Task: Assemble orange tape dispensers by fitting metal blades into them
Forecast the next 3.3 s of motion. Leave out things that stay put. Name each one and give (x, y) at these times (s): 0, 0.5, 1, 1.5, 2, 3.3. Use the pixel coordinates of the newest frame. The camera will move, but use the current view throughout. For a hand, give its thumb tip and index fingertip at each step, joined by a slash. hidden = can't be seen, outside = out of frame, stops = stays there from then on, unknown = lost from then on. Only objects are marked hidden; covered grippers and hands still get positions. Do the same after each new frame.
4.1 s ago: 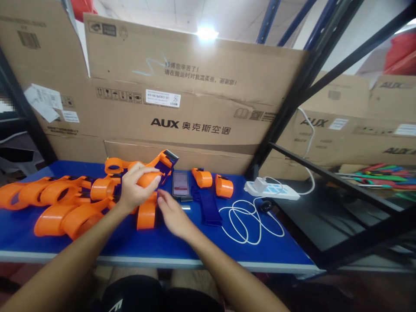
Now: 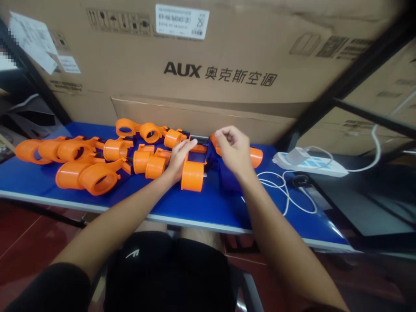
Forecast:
translucent blue guard: (210, 153) (206, 155) (207, 151) (198, 150) (207, 150) hidden
black blade holder: (200, 139) (199, 139) (198, 139) (192, 134) (196, 140) (203, 144)
right hand: (216, 132)/(218, 140) (203, 153)/(203, 155) (205, 155)/(209, 160) (210, 151)/(204, 153) (234, 155)/(233, 157) (217, 146)/(215, 152)

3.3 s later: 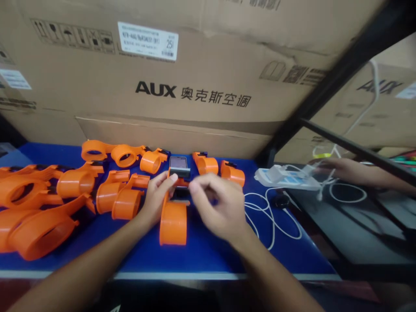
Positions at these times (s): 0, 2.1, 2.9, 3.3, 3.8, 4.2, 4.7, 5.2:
orange tape dispenser: (174, 214) (171, 214) (176, 217) (172, 215) (175, 219) (163, 215) (168, 214) (171, 216)
translucent blue guard: hidden (188, 183) (189, 185) (189, 186) (191, 186) (210, 175) (210, 181) (206, 181)
black blade holder: (180, 173) (174, 173) (174, 177) (172, 174) (175, 178) (167, 172) (171, 174) (172, 176)
left hand: (178, 174)/(173, 184) (172, 172)/(167, 193) (179, 177)/(172, 188) (176, 174)/(171, 186) (179, 179)/(174, 185) (169, 171)/(169, 189) (173, 173)/(168, 186) (175, 174)/(169, 186)
right hand: (190, 190)/(189, 195) (188, 185)/(183, 169) (186, 190)/(185, 182) (185, 187)/(182, 177) (185, 187)/(181, 178) (208, 171)/(202, 178) (207, 181)/(204, 179) (202, 181)/(199, 178)

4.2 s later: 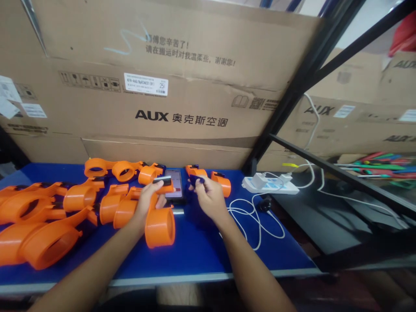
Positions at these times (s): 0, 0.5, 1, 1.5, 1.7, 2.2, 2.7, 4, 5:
orange tape dispenser: (159, 219) (165, 219) (168, 221) (168, 222) (169, 224) (160, 219) (169, 227) (158, 216) (175, 209)
black blade holder: (162, 181) (165, 183) (167, 184) (169, 186) (170, 188) (176, 201) (176, 209) hidden hidden
metal blade: hidden hidden hidden hidden hidden (159, 178) (175, 187) hidden hidden
left hand: (164, 181)/(164, 197) (167, 182)/(163, 194) (169, 183)/(164, 195) (172, 185)/(169, 193) (175, 187)/(171, 194) (159, 178)/(168, 188) (175, 189)/(175, 194) (153, 175)/(162, 187) (163, 214)/(158, 184)
right hand: (196, 179)/(192, 186) (197, 189)/(195, 188) (193, 190)/(191, 187) (185, 188)/(182, 181) (180, 194)/(174, 184) (183, 204)/(180, 200) (181, 189)/(179, 188) (171, 210)/(171, 211) (184, 194)/(178, 194)

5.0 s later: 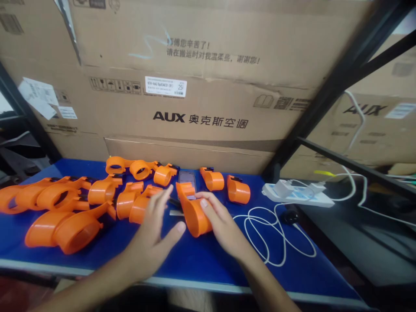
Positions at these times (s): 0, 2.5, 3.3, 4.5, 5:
orange tape dispenser: (194, 211) (163, 173) stops
orange tape dispenser: (164, 175) (153, 195) (193, 206) (172, 207) (176, 213)
translucent blue guard: hidden (178, 196) (207, 178) (182, 169) (191, 175)
black blade holder: (174, 166) (179, 172) (196, 170) (173, 168) (181, 173)
left hand: (179, 216)/(175, 185) (160, 195)/(158, 178) (195, 172)/(195, 173) (170, 169)/(175, 181) (178, 169)/(177, 182)
right hand: (201, 197)/(194, 196) (188, 204)/(190, 206) (197, 183)/(194, 177) (210, 181)/(206, 181) (226, 199)/(225, 200)

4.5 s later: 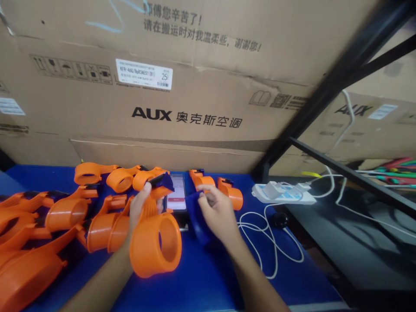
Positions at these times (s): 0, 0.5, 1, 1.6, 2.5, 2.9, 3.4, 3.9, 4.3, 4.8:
orange tape dispenser: (155, 234) (161, 240) (161, 235) (171, 243) (169, 250) (166, 245) (172, 246) (170, 247) (168, 252) (167, 251)
translucent blue guard: (168, 183) (178, 189) (181, 190) (188, 202) (189, 211) (188, 211) (183, 209) (185, 211) (188, 213) (186, 207)
black blade holder: (157, 180) (167, 185) (169, 185) (176, 195) (173, 201) (170, 197) (169, 198) (169, 198) (172, 203) (171, 203)
left hand: (152, 186)/(159, 197) (162, 184)/(162, 197) (166, 183)/(160, 199) (176, 196)/(172, 203) (178, 200)/(172, 208) (171, 195)/(164, 215) (178, 197)/(173, 211) stops
right hand: (200, 193)/(196, 192) (217, 209)/(216, 210) (196, 222)/(203, 222) (184, 208)/(185, 189) (185, 211)/(181, 191) (182, 211)/(178, 192) (183, 210)/(180, 196) (183, 211)/(180, 196) (184, 212)/(180, 204) (188, 208)/(184, 211)

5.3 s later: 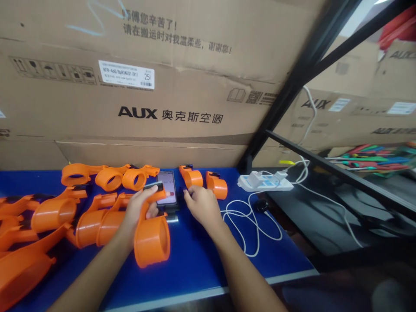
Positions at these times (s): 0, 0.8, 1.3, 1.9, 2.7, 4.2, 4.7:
orange tape dispenser: (151, 232) (161, 235) (145, 227) (151, 229) (141, 229) (151, 218) (173, 188)
black blade holder: (155, 186) (162, 195) (169, 201) (168, 209) (169, 211) hidden hidden
metal blade: hidden hidden (148, 180) (155, 182) (189, 181) hidden hidden
left hand: (158, 185)/(154, 199) (168, 192)/(164, 201) (143, 175)/(159, 191) (152, 179)/(159, 196) (148, 178)/(159, 194) (133, 174)/(153, 185) (151, 196)/(151, 179)
right hand: (187, 190)/(189, 197) (170, 201)/(164, 190) (176, 202)/(175, 197) (176, 212)/(175, 208) (188, 183)/(187, 186) (167, 205)/(162, 198) (177, 186)/(175, 176)

